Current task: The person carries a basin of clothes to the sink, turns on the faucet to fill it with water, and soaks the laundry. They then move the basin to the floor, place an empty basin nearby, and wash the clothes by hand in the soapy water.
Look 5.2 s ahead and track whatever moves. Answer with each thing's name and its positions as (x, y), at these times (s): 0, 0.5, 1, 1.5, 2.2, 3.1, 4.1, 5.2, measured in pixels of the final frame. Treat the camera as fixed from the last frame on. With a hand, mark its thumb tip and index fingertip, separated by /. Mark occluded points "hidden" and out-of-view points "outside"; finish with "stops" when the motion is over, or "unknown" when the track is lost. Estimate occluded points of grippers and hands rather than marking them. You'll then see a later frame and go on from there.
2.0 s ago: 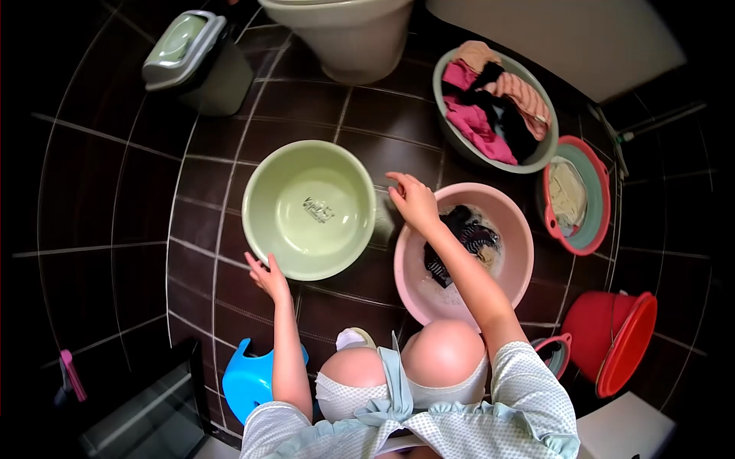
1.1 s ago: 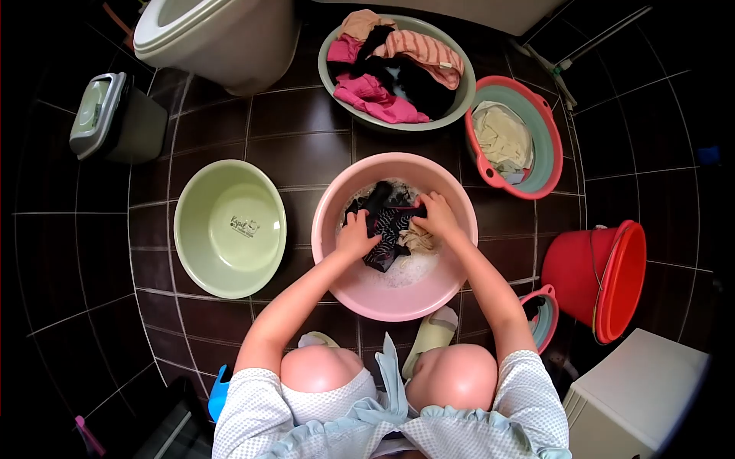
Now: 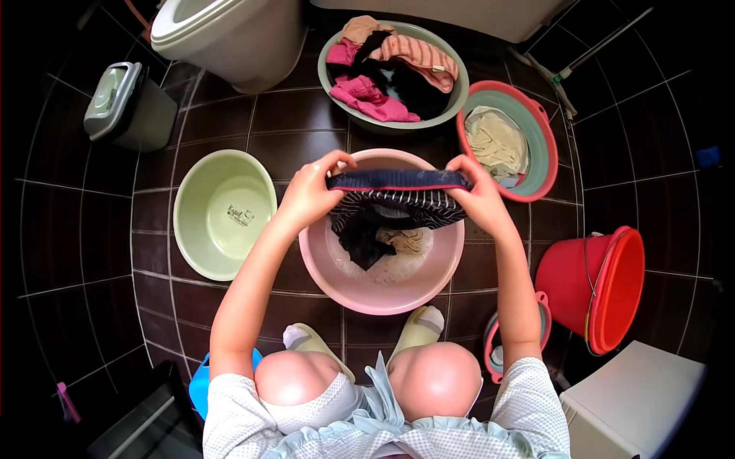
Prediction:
dark striped underwear with gray lining: (399, 197) (401, 220) (385, 209) (395, 214) (374, 212) (387, 217) (377, 222) (384, 225)
left hand: (344, 192)/(351, 168) (376, 212)/(370, 212) (378, 245)/(383, 227) (376, 202)/(374, 197) (350, 218)/(356, 222) (376, 229)/(369, 215) (360, 198)/(357, 203) (372, 234)/(372, 214)
right hand: (442, 182)/(448, 180) (424, 207)/(423, 204) (403, 242)/(401, 232) (416, 195)/(410, 193) (370, 217)/(382, 216) (405, 210)/(414, 191) (399, 212)/(403, 201) (406, 208)/(402, 207)

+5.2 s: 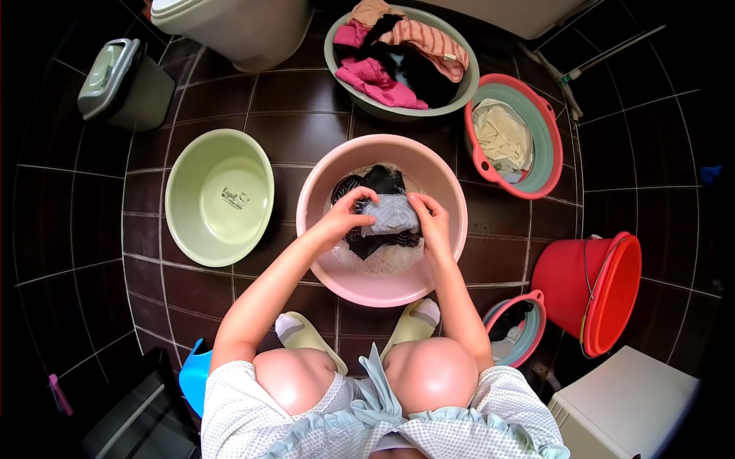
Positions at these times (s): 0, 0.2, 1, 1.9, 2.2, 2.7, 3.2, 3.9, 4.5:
dark striped underwear with gray lining: (388, 215) (389, 221) (378, 213) (347, 264) (319, 250) (340, 229) (383, 210) stops
black garment: (370, 239) (370, 239) (370, 239) (379, 192) (380, 195) (407, 213) (401, 239) (393, 246) (393, 246)
left hand: (375, 224)/(376, 202) (385, 243)/(385, 222) (379, 214)/(377, 212) (350, 277)/(351, 278) (318, 251)/(324, 250) (343, 228)/(350, 225) (392, 207)/(398, 201) (376, 192)/(369, 201) (362, 196)/(357, 189)
right hand: (411, 197)/(407, 196) (424, 194)/(416, 191) (392, 223)/(395, 207) (376, 243)/(343, 206) (377, 217)/(364, 181) (422, 226)/(415, 213) (404, 268)/(389, 252) (392, 194)/(392, 202) (384, 187)/(394, 187)

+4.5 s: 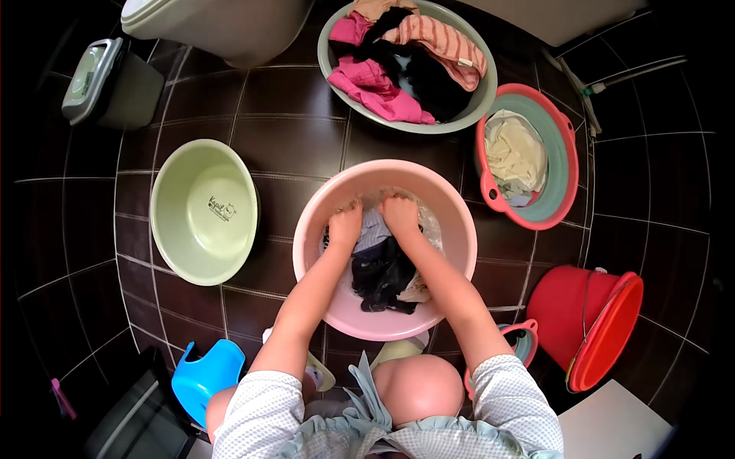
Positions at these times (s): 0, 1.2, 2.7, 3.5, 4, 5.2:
dark striped underwear with gray lining: (372, 232) (396, 244) (371, 220) (380, 224) (380, 246) (385, 257)
left hand: (355, 213)/(351, 205) (363, 213)/(375, 225) (356, 205)/(351, 206) (375, 211)/(366, 221) (388, 215)/(400, 222) (391, 223)/(400, 228)
right hand: (380, 205)/(391, 205) (365, 235)/(364, 242) (385, 199)/(391, 196) (391, 201)/(397, 202) (395, 209)/(394, 218) (399, 225)/(393, 231)

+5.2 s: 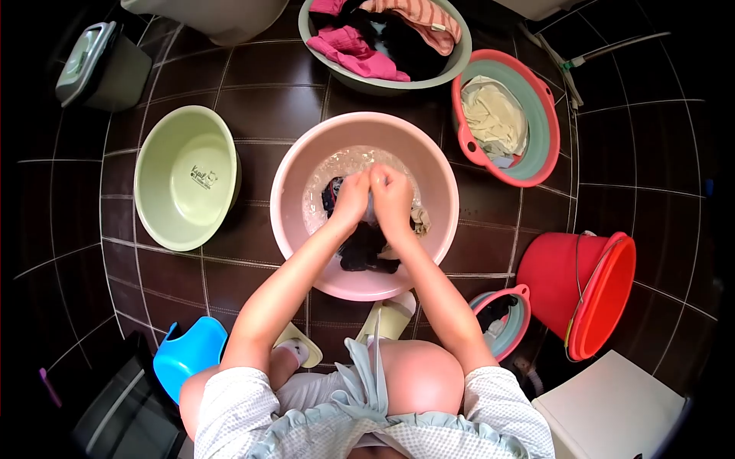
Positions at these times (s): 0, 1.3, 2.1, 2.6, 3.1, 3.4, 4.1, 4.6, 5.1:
dark striped underwear with gray lining: (363, 204) (351, 183) (356, 182) (359, 198) (362, 205) (364, 206) (377, 196) (369, 203) (359, 189)
left hand: (368, 171)/(378, 178) (340, 165)/(333, 170) (358, 155)/(361, 172) (361, 169)/(365, 186) (363, 168)/(369, 189) (368, 176)/(374, 186) (347, 172)/(358, 185) (365, 173)/(371, 189) (338, 182)/(337, 189)
right hand: (375, 166)/(370, 176) (360, 162)/(367, 159) (356, 164)/(362, 177) (364, 167)/(366, 188) (367, 158)/(369, 179) (372, 164)/(371, 183) (348, 180)/(356, 199) (374, 165)/(376, 181) (366, 173)/(379, 170)

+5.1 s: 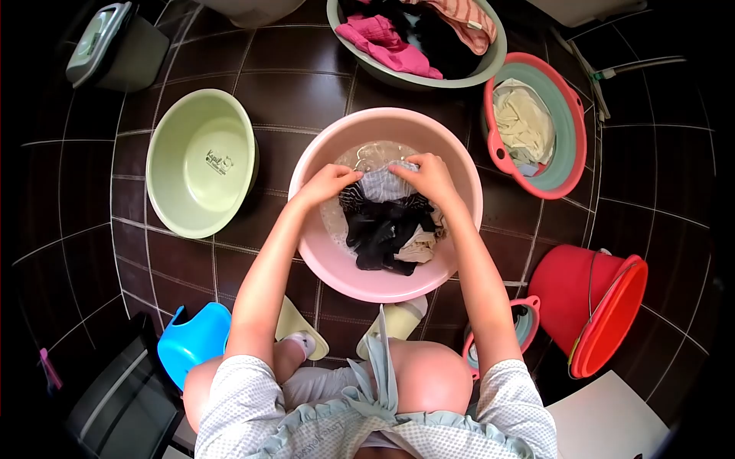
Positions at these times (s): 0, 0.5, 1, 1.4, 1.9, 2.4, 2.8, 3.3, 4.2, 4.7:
dark striped underwear with gray lining: (382, 188) (373, 177) (380, 177) (391, 192) (381, 209) (381, 213) (386, 204) (389, 217) (377, 195) (371, 185)
left hand: (361, 179)/(359, 186) (365, 163)/(351, 162) (365, 143)/(375, 159) (374, 162)/(387, 185) (381, 168)/(392, 191) (375, 169)/(391, 184) (370, 174)/(385, 186) (384, 176)/(396, 182) (352, 166)/(360, 175) (353, 169)/(344, 169)
right hand: (391, 172)/(405, 169) (374, 154)/(390, 155) (378, 158)/(386, 165) (378, 177)/(379, 190) (387, 171)/(387, 191) (383, 160)/(385, 183) (373, 184)/(378, 201) (393, 164)/(394, 181) (385, 163)/(393, 171) (376, 161)/(387, 158)

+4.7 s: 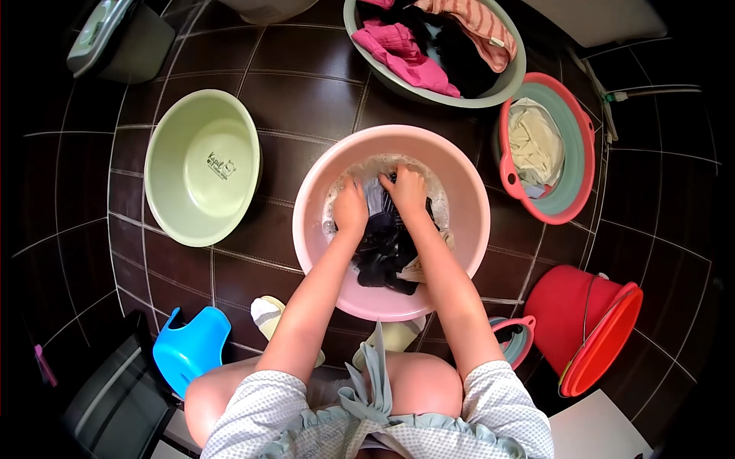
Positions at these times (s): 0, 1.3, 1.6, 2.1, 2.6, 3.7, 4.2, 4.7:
dark striped underwear with gray lining: (378, 201) (388, 233) (386, 238) (404, 225) (391, 247) (389, 215) (397, 214) (385, 202)
left hand: (360, 184)/(351, 182) (389, 196)/(400, 203) (388, 198)/(398, 213) (382, 195)/(390, 210) (397, 199)/(407, 208) (361, 203)/(365, 194) (372, 202)/(370, 193) (377, 183)/(356, 183)
right hand: (384, 177)/(396, 173) (395, 193)/(398, 207) (395, 191)/(396, 209) (379, 223)/(385, 232) (399, 197)/(397, 212) (423, 210)/(417, 197) (423, 206)/(428, 196) (392, 182)/(408, 177)

